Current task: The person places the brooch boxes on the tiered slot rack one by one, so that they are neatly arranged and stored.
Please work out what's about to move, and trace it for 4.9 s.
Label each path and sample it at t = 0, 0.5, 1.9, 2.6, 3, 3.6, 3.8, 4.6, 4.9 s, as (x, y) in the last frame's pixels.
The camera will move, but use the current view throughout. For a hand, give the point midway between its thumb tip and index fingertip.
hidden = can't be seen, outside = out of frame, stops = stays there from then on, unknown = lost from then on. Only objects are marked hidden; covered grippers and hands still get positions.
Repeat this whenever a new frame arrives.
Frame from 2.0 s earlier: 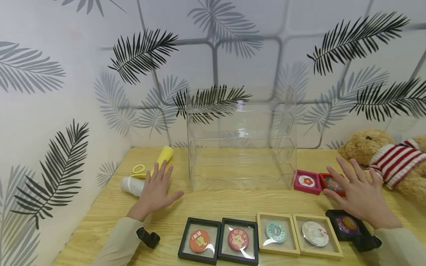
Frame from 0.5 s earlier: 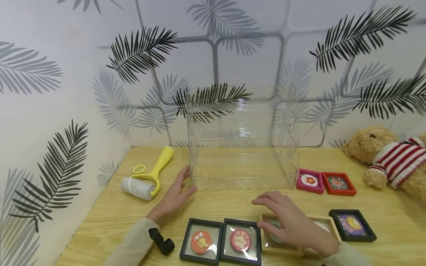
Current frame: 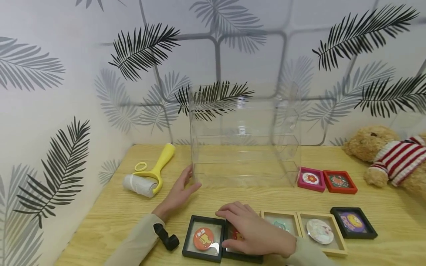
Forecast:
black frame box with orange badge: (204, 239) (203, 238) (203, 240) (209, 169) (214, 113) (211, 77) (212, 79) (213, 92) (213, 92)
right hand: (218, 220) (207, 228) (206, 219) (214, 151) (223, 103) (220, 72) (218, 73) (230, 88) (243, 122)

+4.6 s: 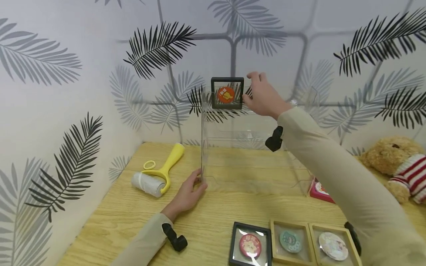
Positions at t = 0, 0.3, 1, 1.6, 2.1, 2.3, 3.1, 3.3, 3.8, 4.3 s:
black frame box with red star badge: (250, 246) (250, 246) (250, 246) (249, 246) (246, 249) (247, 251) (253, 240) (257, 230) (283, 167) (293, 94)
right hand: (245, 90) (256, 125) (261, 215) (256, 235) (250, 236) (248, 236) (260, 215) (267, 206) (296, 158) (302, 89)

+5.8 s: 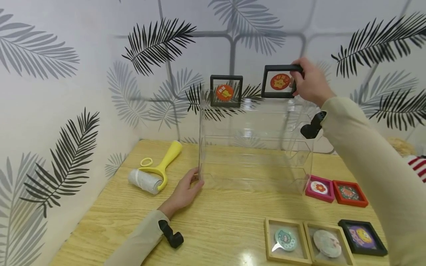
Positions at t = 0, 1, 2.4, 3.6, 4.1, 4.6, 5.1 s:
black frame box with red star badge: (281, 82) (278, 93) stops
tan frame box with teal badge: (286, 239) (286, 239) (286, 239) (284, 240) (276, 231) (272, 231) (259, 171)
right hand: (285, 75) (286, 84) (278, 226) (278, 231) (271, 222) (273, 206) (265, 159)

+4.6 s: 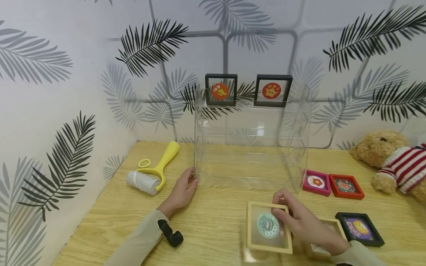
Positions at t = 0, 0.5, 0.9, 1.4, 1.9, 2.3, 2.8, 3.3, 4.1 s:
tan frame box with teal badge: (269, 227) (255, 168) (246, 117) (226, 108) (225, 111) (225, 119) stops
right hand: (269, 202) (260, 156) (255, 113) (234, 103) (230, 104) (230, 109) (244, 123) (260, 152) (291, 190)

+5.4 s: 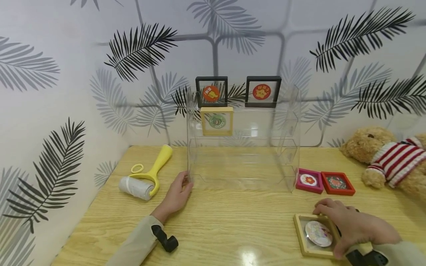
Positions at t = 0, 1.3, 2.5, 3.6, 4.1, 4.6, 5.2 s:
tan frame box with white badge: (319, 234) (295, 205) (269, 107) (262, 120) stops
right hand: (313, 223) (294, 186) (278, 103) (268, 111) (286, 112) (307, 138) (307, 165)

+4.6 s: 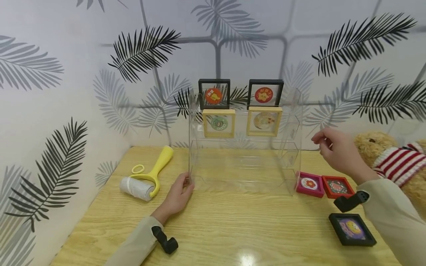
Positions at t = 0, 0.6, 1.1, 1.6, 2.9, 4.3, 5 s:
pink frame box with flower badge: (310, 184) (310, 184) (310, 184) (309, 184) (299, 174) (221, 154) (221, 152)
right hand: (309, 141) (308, 168) (302, 180) (305, 182) (298, 162) (224, 147) (237, 158)

